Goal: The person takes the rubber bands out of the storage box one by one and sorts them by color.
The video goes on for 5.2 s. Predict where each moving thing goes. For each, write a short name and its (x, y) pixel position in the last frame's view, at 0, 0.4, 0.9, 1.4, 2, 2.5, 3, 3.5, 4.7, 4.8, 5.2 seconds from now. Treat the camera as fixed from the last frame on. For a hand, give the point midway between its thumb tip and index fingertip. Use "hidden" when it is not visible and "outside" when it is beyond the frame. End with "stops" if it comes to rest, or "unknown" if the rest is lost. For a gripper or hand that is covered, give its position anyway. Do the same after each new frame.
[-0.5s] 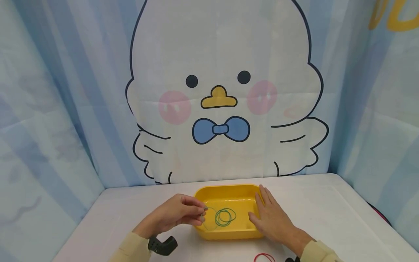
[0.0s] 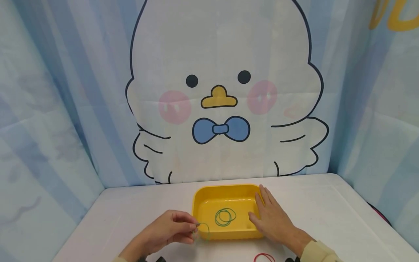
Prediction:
green rubber band: (201, 232) (196, 249) (194, 256) stops
left hand: (200, 223) (193, 239) (191, 249) (186, 241) (181, 214) (194, 193) (212, 195) (215, 199) (221, 211) stops

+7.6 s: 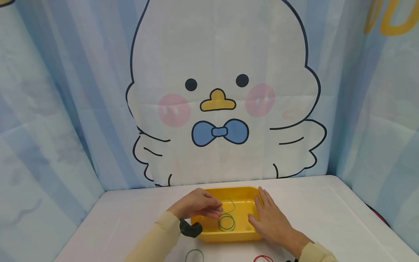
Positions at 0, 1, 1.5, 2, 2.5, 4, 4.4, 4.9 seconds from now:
green rubber band: (225, 207) (208, 223) (202, 239) (193, 257) stops
left hand: (223, 204) (205, 218) (199, 235) (192, 247) (189, 249) (183, 207) (197, 199) (209, 199)

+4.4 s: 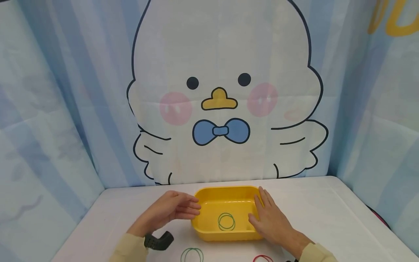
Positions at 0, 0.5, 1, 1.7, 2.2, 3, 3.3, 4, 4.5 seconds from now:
left hand: (197, 198) (209, 198) (215, 201) (222, 208) (223, 213) (222, 218) stops

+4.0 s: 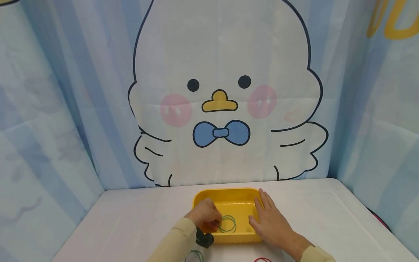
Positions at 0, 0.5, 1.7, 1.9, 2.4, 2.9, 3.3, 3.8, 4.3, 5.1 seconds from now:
green rubber band: (227, 223) (227, 223) (228, 223) (226, 221) (225, 220) (223, 214) (220, 214) (214, 220) (208, 229) (199, 253)
left hand: (222, 220) (224, 220) (222, 218) (224, 217) (225, 213) (223, 207) (218, 206) (213, 212) (207, 222) (198, 245)

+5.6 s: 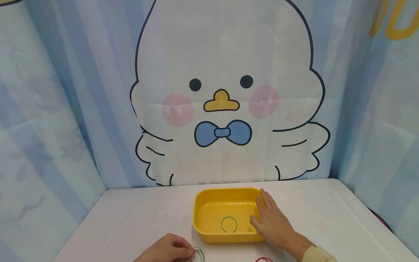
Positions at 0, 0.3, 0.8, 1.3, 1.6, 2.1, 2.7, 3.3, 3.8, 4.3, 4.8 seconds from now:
left hand: (195, 249) (191, 248) (188, 239) (189, 223) (195, 211) (210, 200) (219, 201) (224, 208) (221, 217) (224, 221) (223, 222)

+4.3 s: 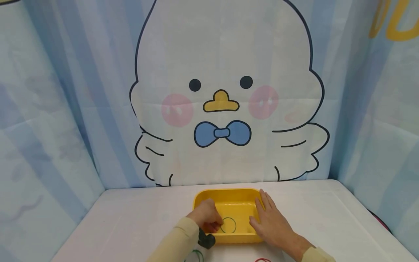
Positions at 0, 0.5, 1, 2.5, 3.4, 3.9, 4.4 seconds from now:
green rubber band: (228, 226) (229, 226) (230, 227) (222, 214) (211, 227) (197, 238) (194, 253)
left hand: (223, 222) (223, 222) (224, 223) (220, 205) (208, 216) (197, 228) (189, 243)

